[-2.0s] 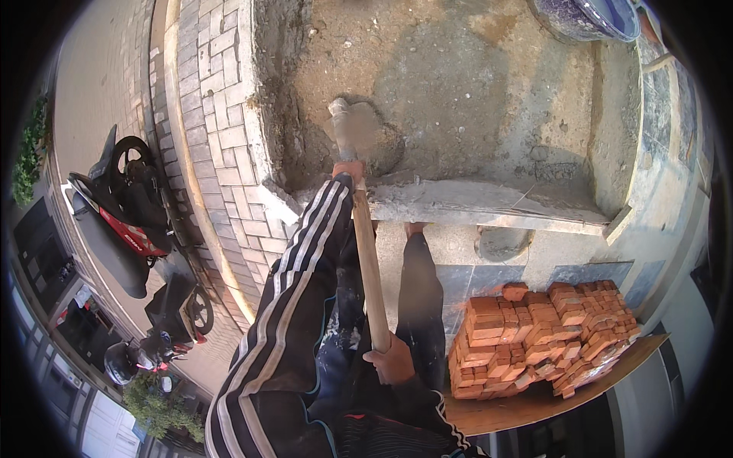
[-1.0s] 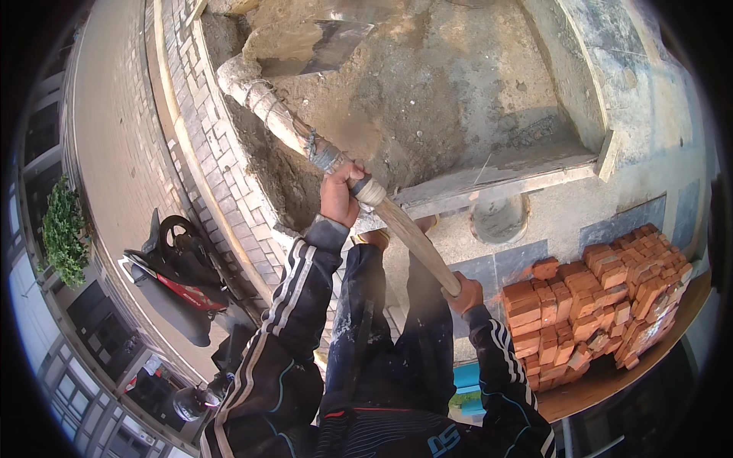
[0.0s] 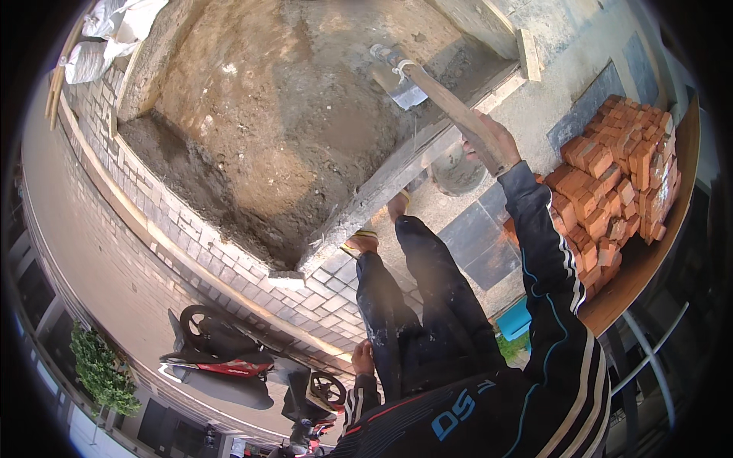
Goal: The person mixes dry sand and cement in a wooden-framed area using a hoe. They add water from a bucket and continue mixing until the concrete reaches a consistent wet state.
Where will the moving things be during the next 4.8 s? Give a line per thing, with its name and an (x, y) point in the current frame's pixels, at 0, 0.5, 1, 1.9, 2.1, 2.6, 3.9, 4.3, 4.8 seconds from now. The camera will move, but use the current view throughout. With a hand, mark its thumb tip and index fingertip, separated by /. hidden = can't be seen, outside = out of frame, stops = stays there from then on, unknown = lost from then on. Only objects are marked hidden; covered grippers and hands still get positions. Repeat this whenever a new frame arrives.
wooden-handled hoe: (438, 95) (423, 77) stops
cement-stained orange bucket: (458, 169) (458, 169) (481, 217) (640, 171) (673, 127) hidden outside outside outside
left hand: (364, 343)/(366, 341) (362, 363)/(362, 359) (351, 346)/(350, 338) (499, 184)/(496, 183) (500, 159)/(499, 162) (550, 58)/(543, 59) outside outside outside
right hand: (468, 119)/(460, 123) (468, 170)/(461, 173) (515, 219)/(508, 217) (641, 172)/(636, 173) (672, 126)/(668, 127) unknown

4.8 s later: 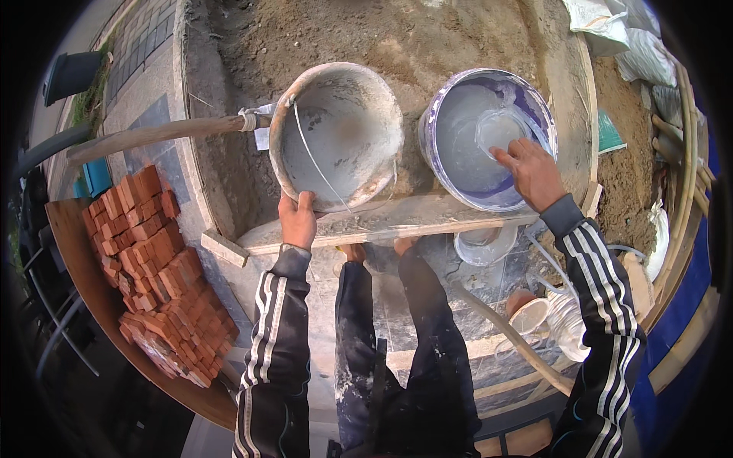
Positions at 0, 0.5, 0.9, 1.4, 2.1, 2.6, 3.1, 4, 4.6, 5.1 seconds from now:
cement-stained orange bucket: (337, 137) (347, 135) (350, 141) (334, 143) (342, 153) (359, 143) (351, 145) (343, 114) (362, 125) (343, 115)
clear plastic cup: (500, 133) (437, 157) (410, 189) (487, 132) (466, 129) (446, 129) (409, 126) (468, 136) (352, 123) (436, 134)
left hand: (307, 192)/(305, 184) (325, 188)/(317, 172) (322, 203)/(316, 190) (308, 208)/(307, 198) (301, 193)/(302, 186) (326, 166)/(314, 160) (291, 169)/(298, 160) (296, 177)/(293, 163) (306, 166)/(311, 158) (298, 170)/(298, 156)
right hand: (508, 161)/(498, 153) (440, 193)/(448, 188) (391, 220)/(409, 214) (491, 143)/(492, 142) (479, 156)/(473, 152) (447, 156)/(455, 153) (410, 146)/(422, 140) (481, 160)/(475, 155) (356, 176)/(369, 165) (367, 189)/(383, 185)

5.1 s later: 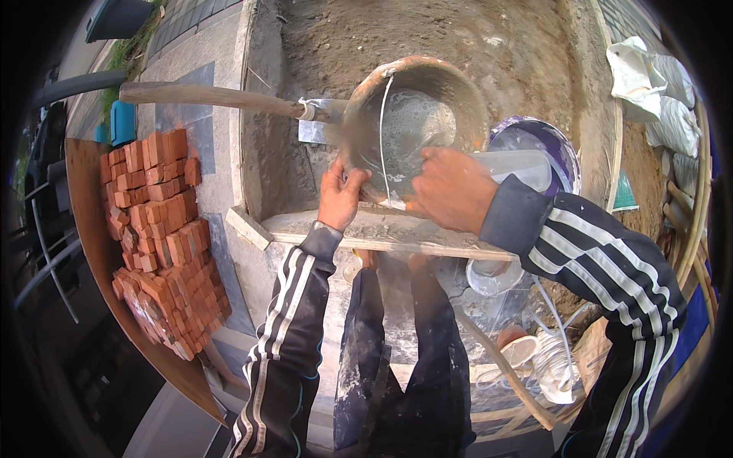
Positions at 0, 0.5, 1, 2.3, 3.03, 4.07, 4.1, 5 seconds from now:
cement-stained orange bucket: (412, 133) (410, 151) (393, 166) (408, 179) (409, 170) (432, 106) (433, 93) outside
clear plastic cup: (495, 172) (495, 174) (505, 172) (493, 189) (502, 194) hidden hidden hidden
left hand: (360, 172)/(361, 158) (356, 191)/(357, 176) (342, 200)/(346, 191) (369, 212)/(369, 197) (370, 212)/(368, 199) (280, 318)/(277, 309) (280, 332)/(277, 324) (289, 348)/(289, 341)
right hand: (427, 205)/(440, 205) (488, 177)/(494, 173) (496, 188)/(499, 189) (505, 218)/(509, 214) (519, 204)/(520, 193) (495, 100)/(495, 99) (493, 70)/(497, 71) outside

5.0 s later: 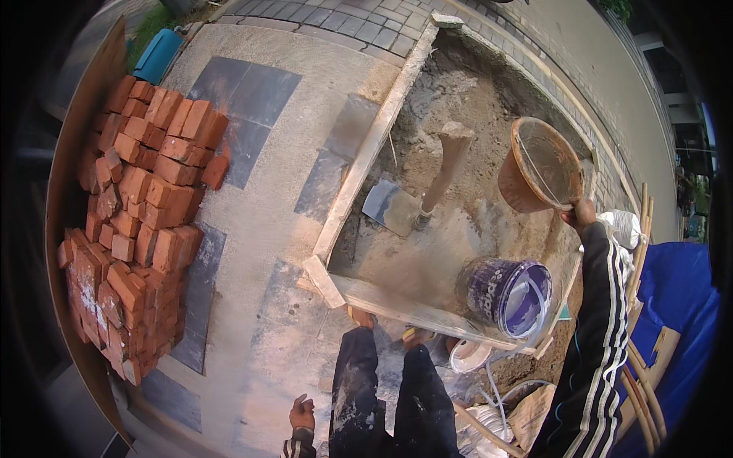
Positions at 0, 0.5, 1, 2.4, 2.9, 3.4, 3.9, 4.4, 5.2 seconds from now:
cement-stained orange bucket: (541, 167) (472, 315) (487, 371) (638, 355) (524, 313) (493, 333) (485, 359) (441, 419) (413, 365)
left hand: (312, 403)/(307, 396) (441, 345)/(433, 335) (470, 383)/(460, 370) (228, 400)/(224, 393) (225, 409)/(222, 403) (229, 399)/(227, 391) (224, 391)/(223, 386) (222, 378)/(221, 373) (269, 390)/(259, 391)
right hand: (575, 197)/(570, 199) (486, 349)/(491, 345) (466, 409)/(487, 397) (611, 347)/(626, 345) (512, 349)/(513, 339) (477, 362)/(483, 358) (506, 384)/(504, 383) (455, 431)/(450, 429) (426, 374)/(430, 372)

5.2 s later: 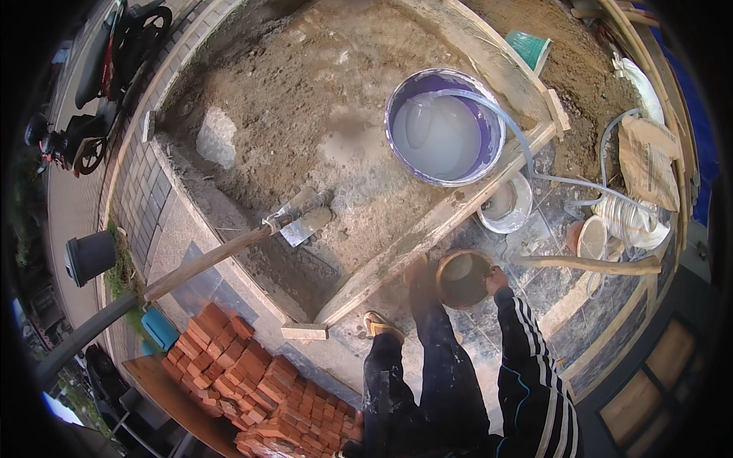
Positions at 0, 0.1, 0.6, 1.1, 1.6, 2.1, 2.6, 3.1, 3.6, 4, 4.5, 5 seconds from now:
clear plastic cup: (428, 124) (428, 124) (420, 112) (424, 121) (322, 98) (193, 105) (370, 70) (431, 128) (422, 92) (219, 74) (199, 105) (290, 210)
left hand: (356, 415)/(365, 415) (362, 415)/(370, 416) (370, 407)/(380, 411) (367, 413)/(378, 415) (356, 407)/(368, 406) (401, 417)/(407, 413) (394, 416)/(397, 413) (388, 420)/(386, 420) (399, 418)/(396, 416) (418, 407)/(414, 404) (418, 409)/(418, 406) (319, 316)/(294, 304)
right hand: (486, 271)/(491, 264) (487, 232)/(493, 222) (417, 125)/(425, 99) (430, 138)/(434, 130) (323, 92)/(332, 78) (190, 103)/(190, 93) (379, 79)/(380, 59) (428, 143)/(430, 143) (426, 98)/(436, 93) (224, 71)/(230, 60) (192, 97)/(198, 88) (308, 233)/(312, 211)

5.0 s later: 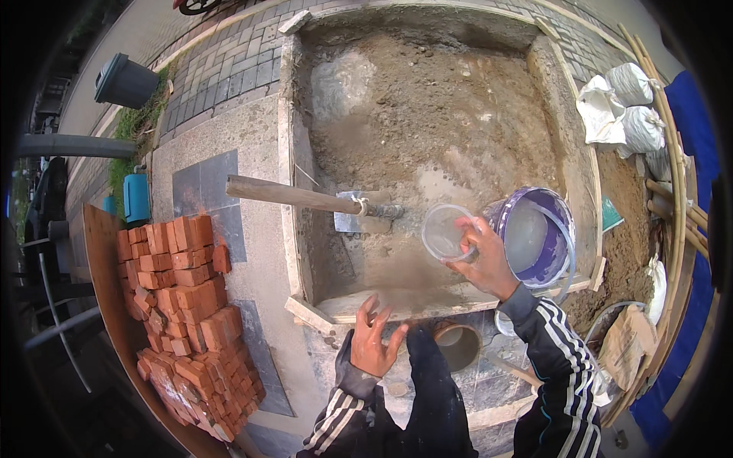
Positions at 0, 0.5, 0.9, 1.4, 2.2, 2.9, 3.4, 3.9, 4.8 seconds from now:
clear plastic cup: (449, 232) (570, 288) (576, 243) (517, 236) (539, 222) (390, 71) (539, 139) (517, 241) (482, 115)
left hand: (403, 327)/(391, 306) (563, 316)/(557, 304) (577, 241)/(571, 224) (398, 305)/(386, 283) (407, 305)/(395, 289) (421, 287)/(403, 282) (411, 294)/(393, 287) (394, 298)/(385, 290) (414, 288)/(396, 279)
right hand: (451, 260)/(471, 249) (549, 337)/(579, 278) (544, 273)/(576, 250) (504, 249)/(519, 233) (524, 227)/(544, 217) (396, 81)/(404, 61) (523, 149)/(545, 139) (509, 246)/(520, 230) (476, 128)/(489, 106)

